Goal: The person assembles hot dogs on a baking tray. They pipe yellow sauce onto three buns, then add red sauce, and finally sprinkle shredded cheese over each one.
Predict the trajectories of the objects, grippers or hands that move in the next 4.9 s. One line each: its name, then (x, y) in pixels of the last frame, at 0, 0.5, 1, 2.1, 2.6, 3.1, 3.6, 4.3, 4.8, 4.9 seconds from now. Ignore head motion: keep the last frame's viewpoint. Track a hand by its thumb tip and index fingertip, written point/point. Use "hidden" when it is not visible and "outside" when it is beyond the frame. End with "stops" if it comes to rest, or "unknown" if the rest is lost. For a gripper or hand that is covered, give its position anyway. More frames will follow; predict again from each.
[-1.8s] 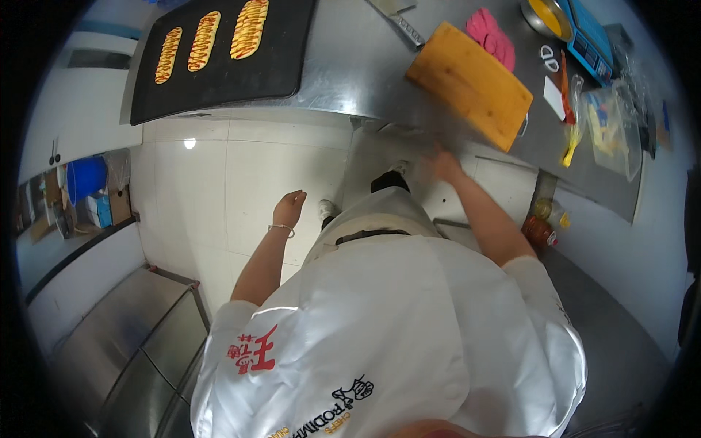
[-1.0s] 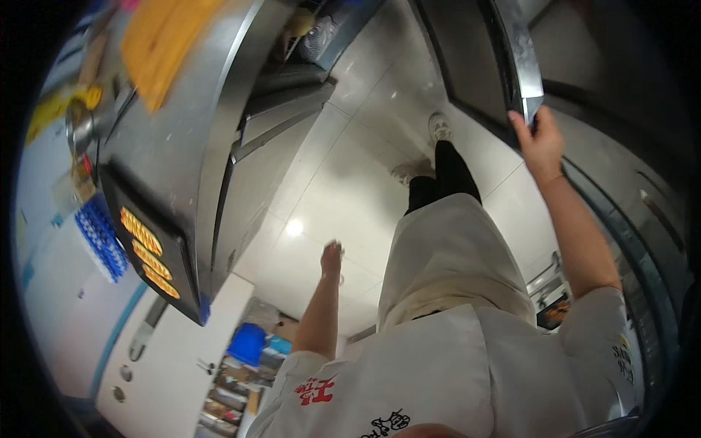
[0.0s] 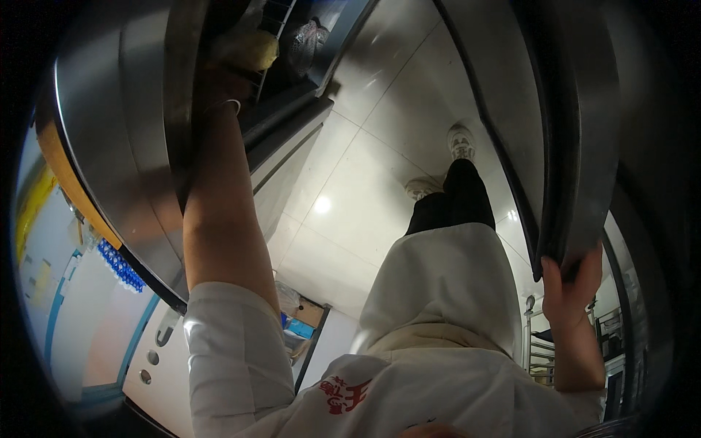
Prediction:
stainless steel fridge door: (553, 129) (544, 119) (448, 78) hidden hidden hidden hidden hidden hidden hidden
clear plastic bag of shredded cheese: (252, 49) (266, 47) (352, 350) (137, 408) (95, 378) (90, 358) (110, 327) (92, 348) (90, 330) (98, 306)
left hand: (241, 60)/(239, 56) (251, 51)/(248, 51) (372, 288)/(358, 268) (148, 351)/(147, 352) (102, 324)/(109, 322) (127, 325)/(126, 323) (154, 301)/(157, 279) (116, 324)/(116, 310) (117, 307)/(118, 293) (127, 281)/(131, 270)
right hand: (543, 261)/(576, 229) (538, 252)/(564, 233) (453, 273)/(482, 236) (100, 333)/(95, 324) (99, 333)/(91, 316) (96, 343)/(82, 325) (108, 264)/(120, 266) (85, 286)/(89, 277) (81, 271)/(81, 266) (94, 252)/(91, 246)

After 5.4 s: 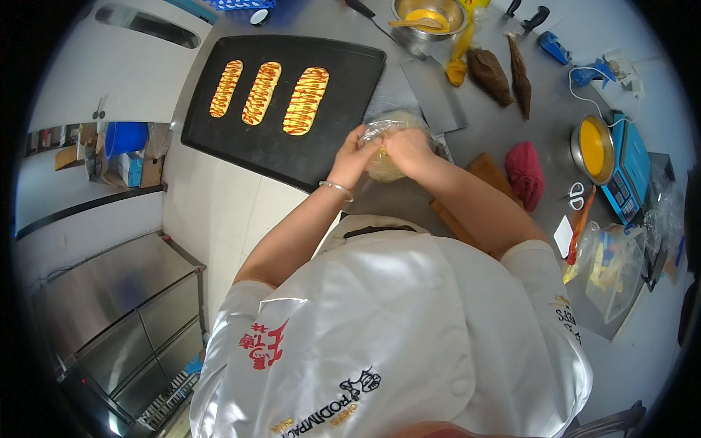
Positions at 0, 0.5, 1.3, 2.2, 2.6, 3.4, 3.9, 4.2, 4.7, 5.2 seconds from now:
handful of shredded cheese: hidden hidden (378, 172) (247, 135) (237, 120) (223, 132) stops
left hand: (376, 137)/(369, 128) (346, 168)/(349, 161) (380, 144)/(397, 149) (258, 117)/(258, 121) (245, 104)/(246, 108) (232, 115)/(231, 119) (228, 114)/(228, 119) (227, 116)/(227, 120) (225, 113)/(225, 118) (229, 112)/(232, 118)
right hand: (397, 152)/(394, 148) (391, 150)/(389, 149) (385, 185)/(375, 179) (382, 202)/(396, 197) (376, 195)/(381, 189) (306, 126)/(309, 125) (315, 108)/(318, 100) (320, 85)/(322, 72) (312, 94)/(314, 91) (296, 163)/(297, 160)

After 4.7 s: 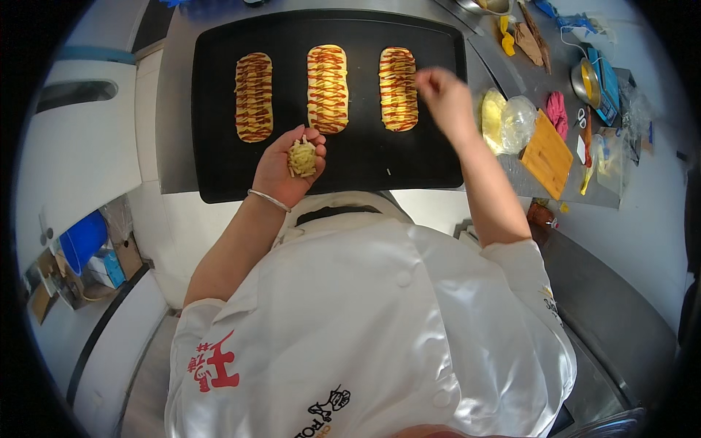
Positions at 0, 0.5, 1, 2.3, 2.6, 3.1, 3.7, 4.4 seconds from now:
handful of shredded cheese: (302, 158) (309, 154) (305, 154) (329, 151) (310, 160) (305, 159) stops
left hand: (304, 128)/(308, 134) (310, 124)/(322, 131) (298, 125)/(322, 123) (334, 126)/(352, 129) (315, 133)/(332, 135) (314, 138)/(327, 134) (310, 133)/(327, 133) (300, 134)/(317, 132)
right hand: (421, 81)/(420, 77) (398, 162)/(401, 158) (397, 154)/(395, 150) (389, 103)/(381, 99) (428, 86)/(420, 85) (414, 81)/(413, 80) (413, 95)/(413, 92) (405, 55)/(404, 50)

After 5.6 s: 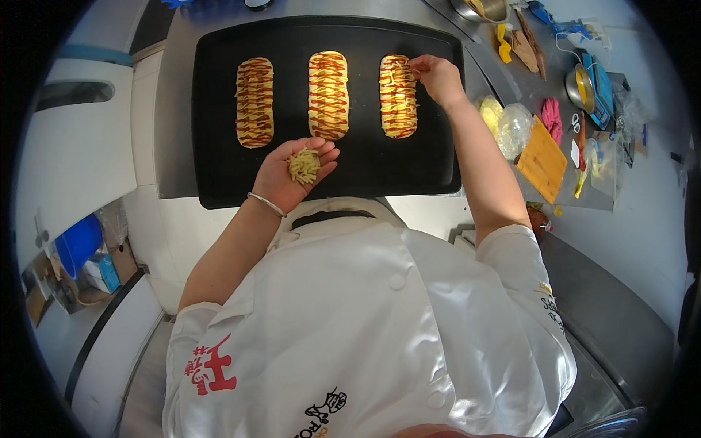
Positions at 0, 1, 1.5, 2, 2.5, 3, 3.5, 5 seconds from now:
handful of shredded cheese: (303, 165) (314, 168) (322, 177) (315, 174) (307, 174) (316, 174) (320, 179) (315, 177)
left hand: (303, 141)/(319, 140) (314, 143)/(334, 142) (327, 149)/(347, 153) (318, 149)/(337, 151) (309, 150)/(328, 149) (321, 149)/(338, 151) (332, 167)/(340, 161) (319, 154)/(338, 154)
right hand: (422, 70)/(414, 61) (329, 171)/(323, 152) (338, 168)/(334, 161) (416, 79)/(417, 77) (404, 95)/(408, 92) (354, 156)/(354, 141) (336, 173)/(334, 166) (413, 126)/(413, 120)

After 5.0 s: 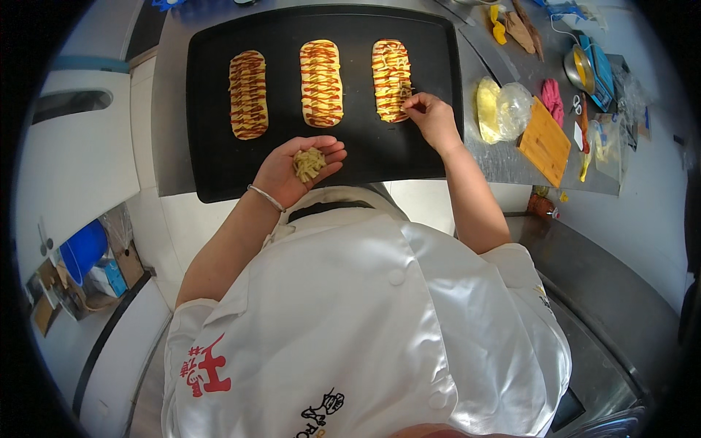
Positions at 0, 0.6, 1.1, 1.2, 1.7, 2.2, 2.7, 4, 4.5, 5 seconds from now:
handful of shredded cheese: (309, 163) (308, 166) (298, 159) (308, 150) (303, 159) (301, 158) (280, 169) (274, 166) stops
left hand: (312, 140)/(331, 139) (313, 142)/(333, 141) (288, 131)/(322, 122) (297, 126)/(328, 117) (302, 135)/(322, 130) (299, 136)/(321, 133) (279, 145)/(297, 144) (270, 145)/(289, 141) unknown
right hand: (408, 109)/(408, 104) (414, 90)/(417, 87) (399, 76)/(398, 69) (366, 104)/(366, 93) (311, 155)/(302, 146) (306, 142)/(303, 139) (337, 87)/(336, 85) (334, 94)/(337, 91) (329, 92)/(330, 88) (340, 68)/(336, 64)

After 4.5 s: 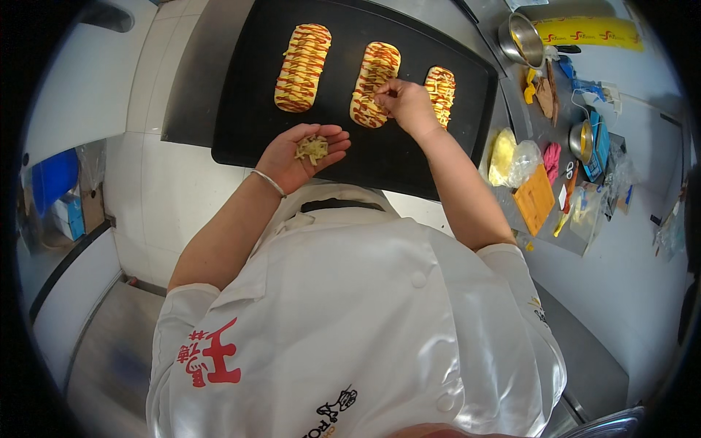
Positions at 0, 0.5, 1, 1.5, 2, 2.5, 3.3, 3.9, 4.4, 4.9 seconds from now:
handful of shredded cheese: (312, 148) (310, 148) (311, 149) (312, 145) (321, 136) (326, 149) (349, 136) (316, 153) (312, 156) (311, 156)
right hand: (380, 95)/(381, 92) (397, 77)/(394, 72) (400, 52)/(393, 40) (387, 35)/(383, 28) (350, 86)/(352, 79) (338, 143)/(335, 136) (412, 62)/(407, 57) (400, 45)/(400, 43) (387, 42)/(386, 38) (401, 47)/(398, 43)

